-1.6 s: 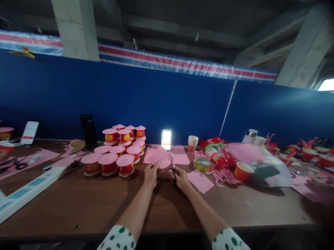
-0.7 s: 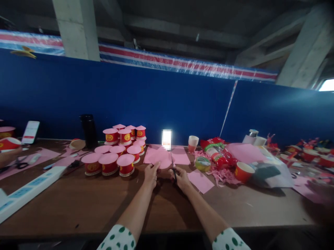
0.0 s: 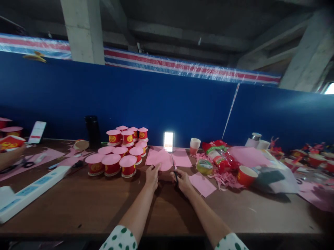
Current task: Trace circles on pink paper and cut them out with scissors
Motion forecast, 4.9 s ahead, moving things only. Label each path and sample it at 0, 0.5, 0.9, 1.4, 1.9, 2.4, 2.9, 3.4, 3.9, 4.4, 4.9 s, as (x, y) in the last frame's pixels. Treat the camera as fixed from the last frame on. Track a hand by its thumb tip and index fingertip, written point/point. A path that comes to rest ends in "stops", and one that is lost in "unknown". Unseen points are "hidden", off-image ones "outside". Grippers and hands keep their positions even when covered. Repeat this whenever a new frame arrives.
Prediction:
right hand: (171, 174)/(171, 174) (170, 174)/(170, 175) (171, 174)/(171, 175) (174, 171)/(178, 170) (175, 170)/(179, 176) stops

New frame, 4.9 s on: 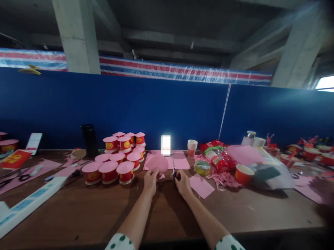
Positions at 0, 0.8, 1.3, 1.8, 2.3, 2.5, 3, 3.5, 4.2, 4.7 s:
right hand: (174, 176)/(178, 179) (174, 176)/(177, 179) (175, 177)/(177, 178) (174, 175)/(176, 176) (174, 175)/(178, 178) (174, 175)/(178, 178) (176, 174)/(178, 177) (176, 174)/(177, 176) (177, 174)/(178, 175) (176, 174)/(176, 169)

